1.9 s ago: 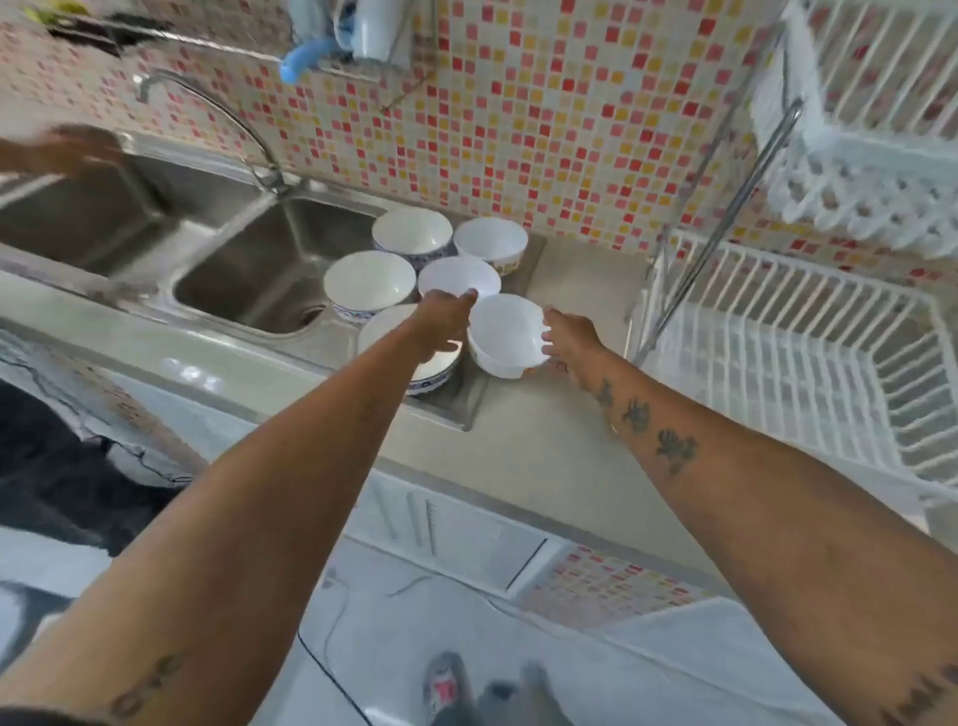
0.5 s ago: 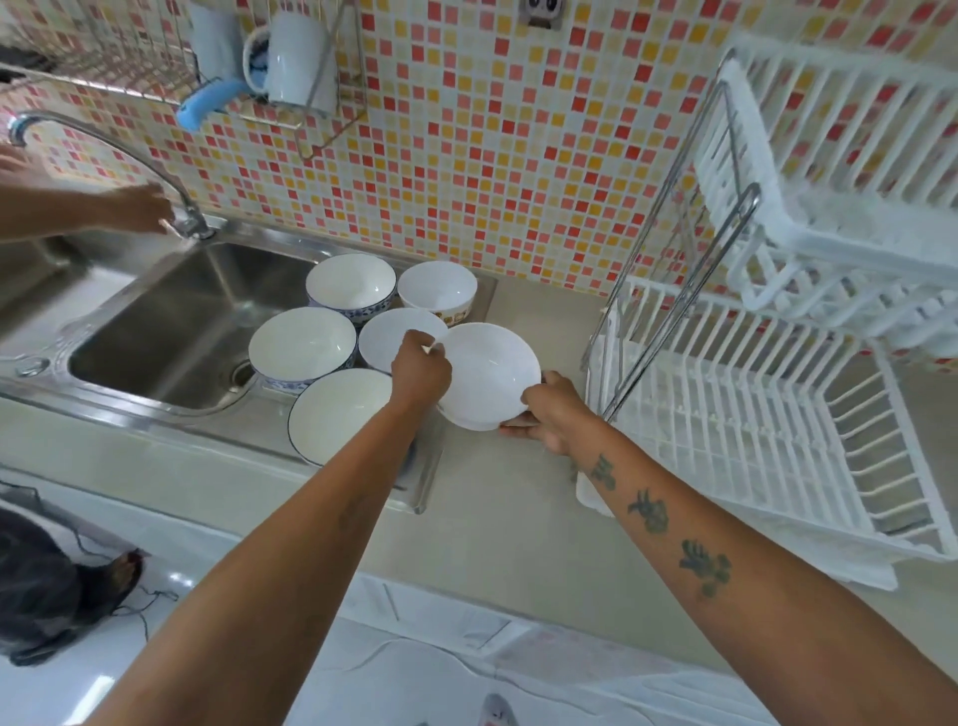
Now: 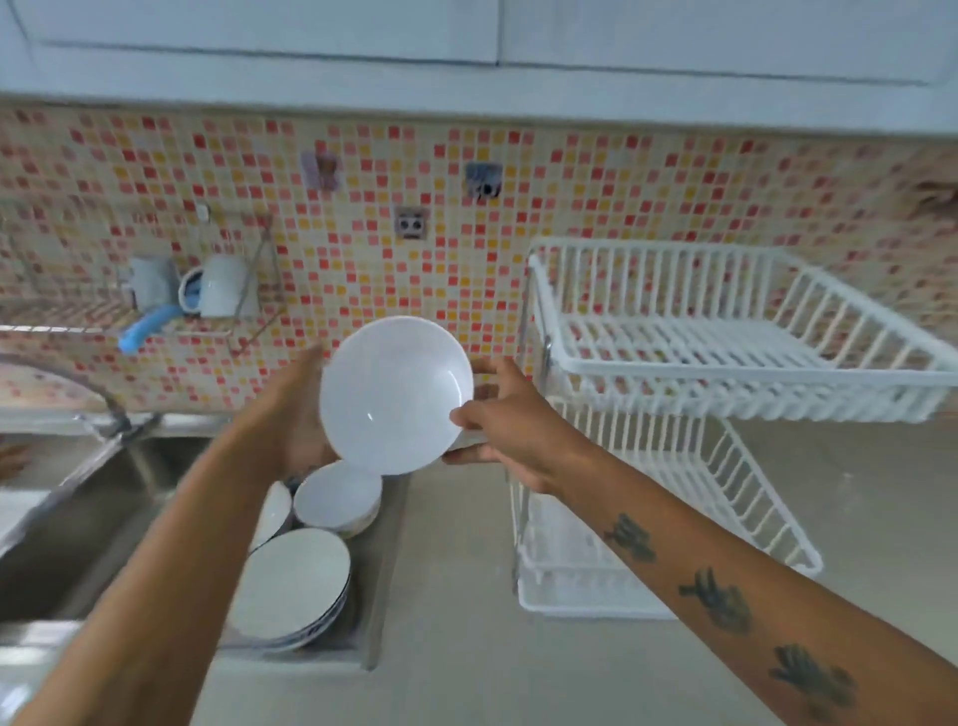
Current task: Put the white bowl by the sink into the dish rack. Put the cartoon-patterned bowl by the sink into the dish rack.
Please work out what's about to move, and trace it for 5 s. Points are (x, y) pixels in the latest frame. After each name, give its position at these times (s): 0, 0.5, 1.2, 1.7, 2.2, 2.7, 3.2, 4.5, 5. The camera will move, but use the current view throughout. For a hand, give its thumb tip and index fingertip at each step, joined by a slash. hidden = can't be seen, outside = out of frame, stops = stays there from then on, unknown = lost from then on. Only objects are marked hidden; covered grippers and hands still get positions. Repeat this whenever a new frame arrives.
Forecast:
white bowl with cartoon print: (397, 395) (671, 193) (870, 275) (815, 331) (826, 335) (781, 348) stops
white cartoon-patterned bowl: (338, 497) (338, 497) (338, 497) (338, 497) (338, 497) (338, 497) (338, 497) (350, 489) (374, 365)
left hand: (330, 344)/(372, 367) (558, 78)/(622, 158) (928, 304)/(815, 282) (828, 363)/(733, 288) (820, 362)/(748, 266) (550, 200)/(556, 225) (287, 353)/(320, 408) (322, 436)/(320, 447) unknown
right hand: (451, 417)/(455, 364) (749, 231)/(774, 106) (895, 220)/(849, 255) (826, 296)/(797, 300) (830, 302)/(817, 288) (604, 195)/(583, 195) (332, 367)/(341, 368) (383, 482)/(379, 480) (432, 348)/(419, 332)

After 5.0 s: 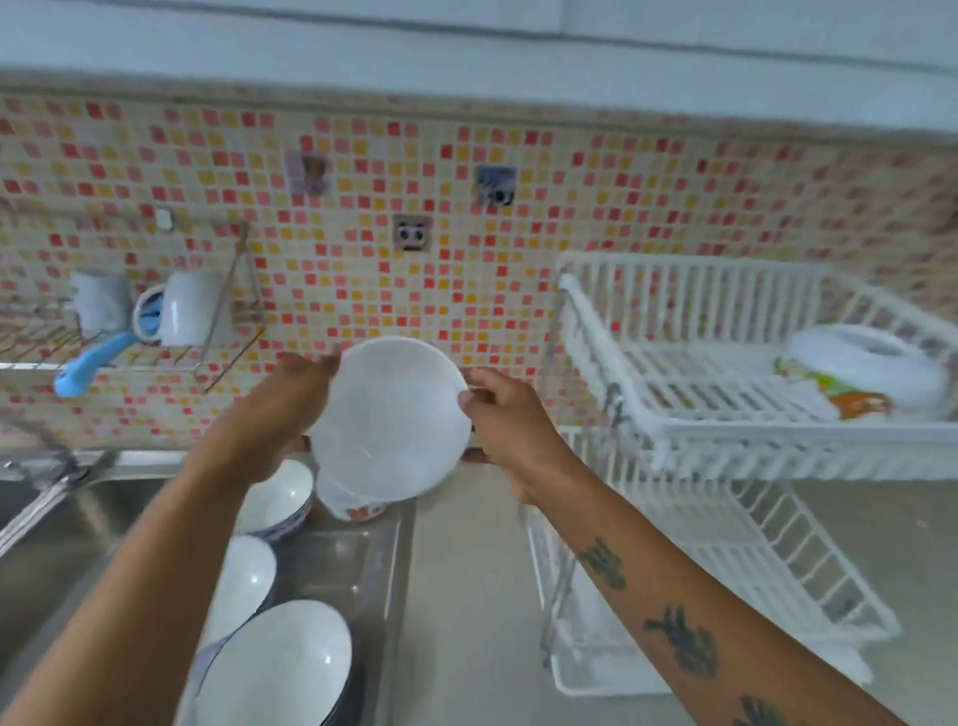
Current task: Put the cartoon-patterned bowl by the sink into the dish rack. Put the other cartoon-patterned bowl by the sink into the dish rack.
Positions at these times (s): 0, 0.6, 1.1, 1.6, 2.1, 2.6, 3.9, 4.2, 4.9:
white cartoon-patterned bowl: (391, 419) (810, 185) (852, 261) (953, 319) (932, 365) (911, 369) stops
white cartoon-patterned bowl: (350, 503) (350, 503) (350, 503) (350, 503) (350, 503) (350, 503) (350, 503) (360, 476) (365, 461)
right hand: (461, 395)/(442, 373) (891, 184)/(891, 86) (900, 195)/(821, 213) outside/(926, 269) (955, 357)/(886, 318) (794, 217)/(758, 198) (398, 434)/(402, 444) (380, 436)/(390, 445) (406, 421)/(391, 431)

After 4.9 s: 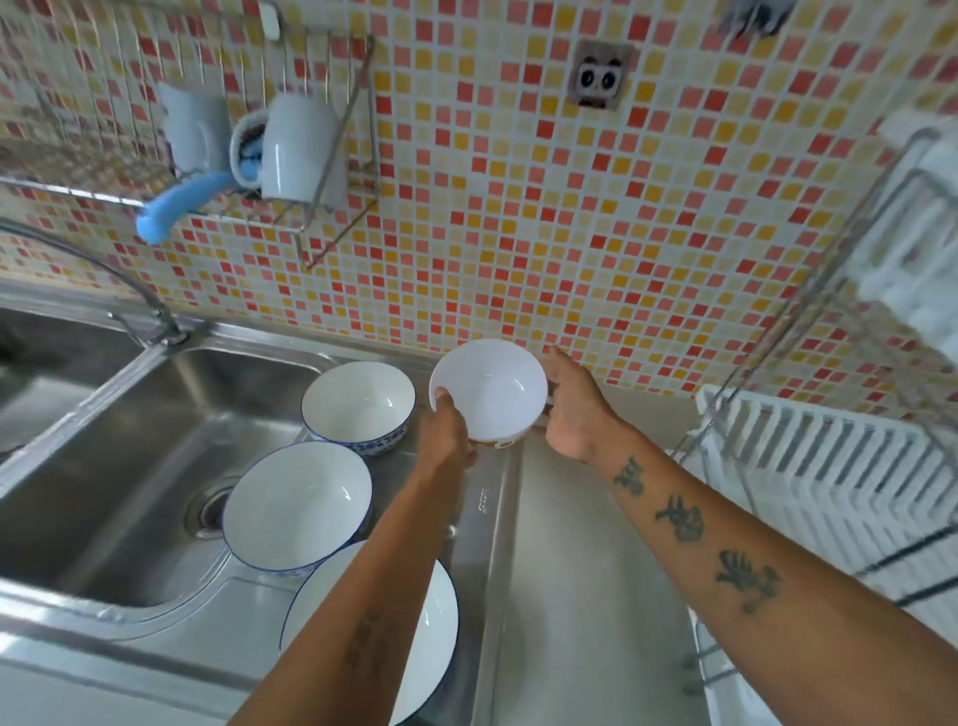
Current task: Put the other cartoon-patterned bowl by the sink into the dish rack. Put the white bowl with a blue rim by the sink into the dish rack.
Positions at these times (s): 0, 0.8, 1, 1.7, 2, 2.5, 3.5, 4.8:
white cartoon-patterned bowl: (488, 392) hidden hidden hidden outside outside outside outside
white bowl with blue rim: (404, 629) (404, 629) (404, 629) hidden hidden hidden hidden (378, 642)

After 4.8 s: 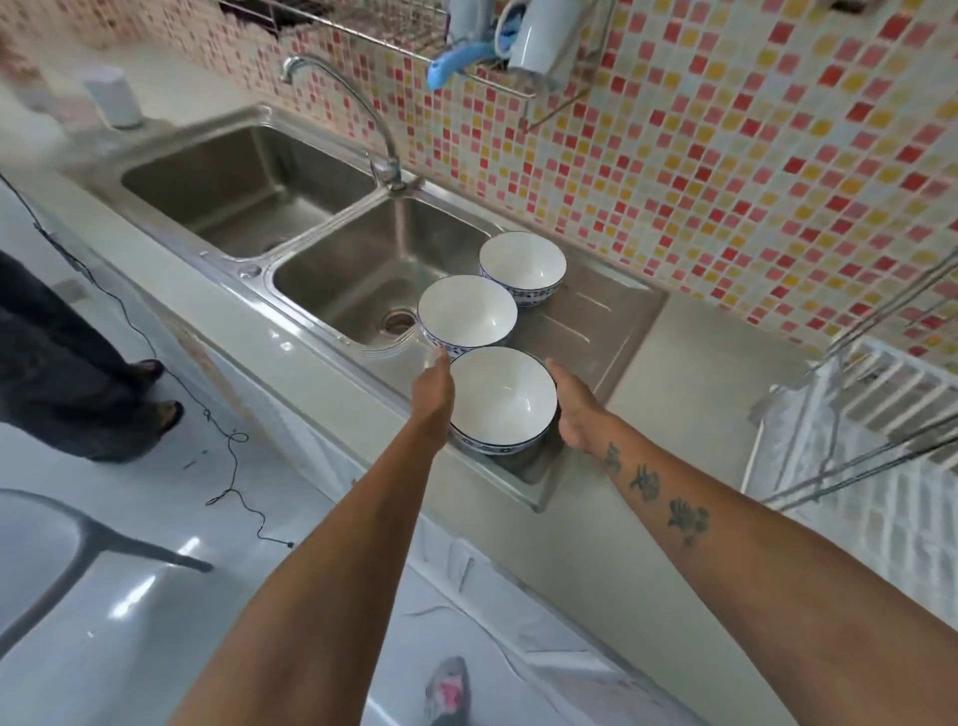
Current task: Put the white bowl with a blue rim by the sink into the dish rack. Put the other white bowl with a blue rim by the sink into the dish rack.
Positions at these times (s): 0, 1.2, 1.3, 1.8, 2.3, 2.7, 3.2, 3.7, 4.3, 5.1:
white bowl with blue rim: (500, 400) (871, 199) outside hidden hidden outside outside outside outside outside
left hand: (443, 348)/(450, 367) (697, 90)/(703, 96) outside unknown
right hand: (539, 362)/(526, 372) outside outside unknown

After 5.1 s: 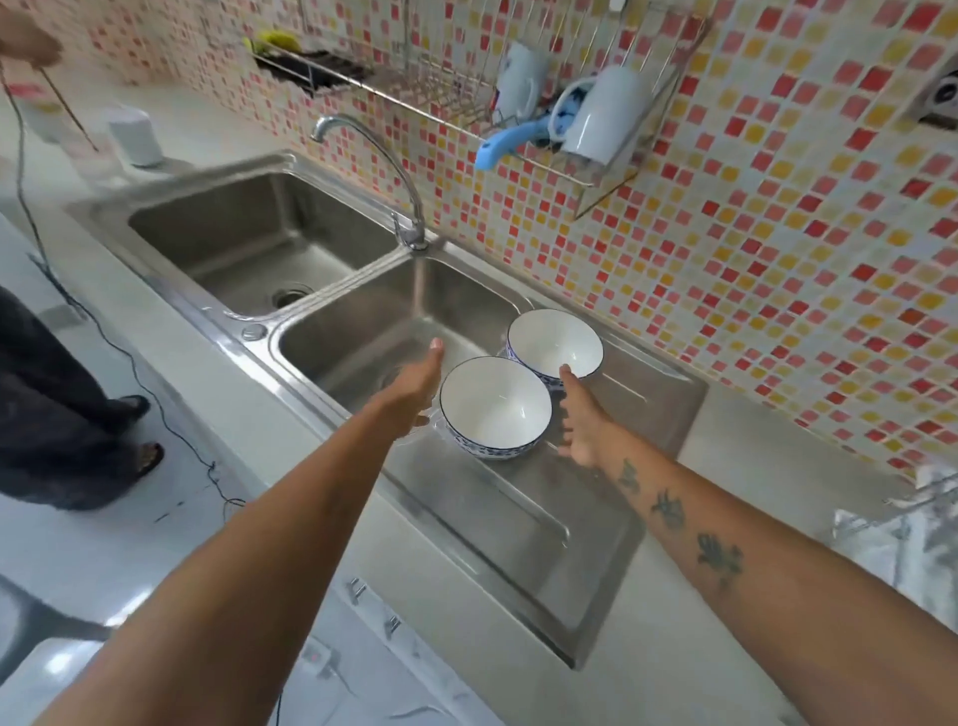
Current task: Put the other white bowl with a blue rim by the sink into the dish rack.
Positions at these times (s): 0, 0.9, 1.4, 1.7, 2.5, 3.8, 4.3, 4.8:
white bowl with blue rim: (495, 407) (508, 420) (735, 348) hidden hidden outside outside outside
left hand: (437, 336)/(442, 371) (461, 359)/(467, 390) (765, 162)/(756, 218) unknown
right hand: (558, 363)/(545, 391) (567, 369)/(527, 382) outside/(912, 289) unknown

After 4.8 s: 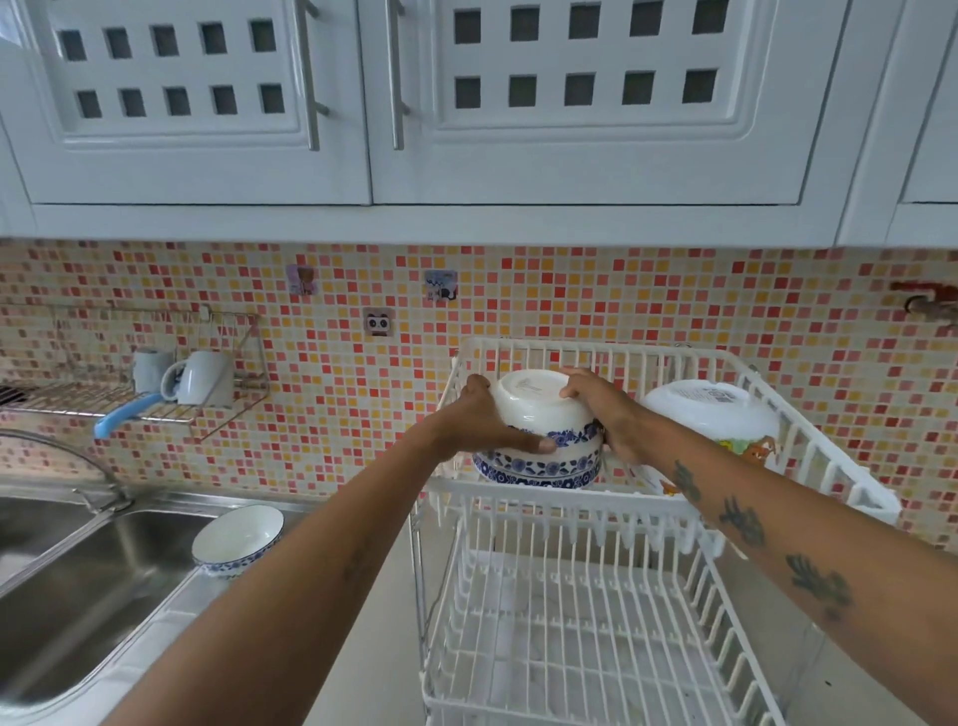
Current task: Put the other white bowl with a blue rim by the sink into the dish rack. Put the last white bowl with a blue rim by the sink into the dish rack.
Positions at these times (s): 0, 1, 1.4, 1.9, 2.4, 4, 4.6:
white bowl with blue rim: (539, 421) (533, 439) stops
white bowl with blue rim: (238, 540) (238, 540) (238, 540) (238, 540) (237, 539) (521, 307) (555, 349)
left hand: (546, 445)/(489, 384) (176, 396)/(206, 426) (125, 494)/(153, 531) (174, 519)/(194, 530) (192, 528)/(207, 535) (431, 233)/(516, 314) (560, 373)/(518, 308)
right hand: (560, 390)/(551, 373) (241, 374)/(257, 380) (251, 486)/(262, 505) (262, 508)/(277, 515) (260, 522)/(267, 526) (611, 309)/(593, 190) (603, 307)/(575, 299)

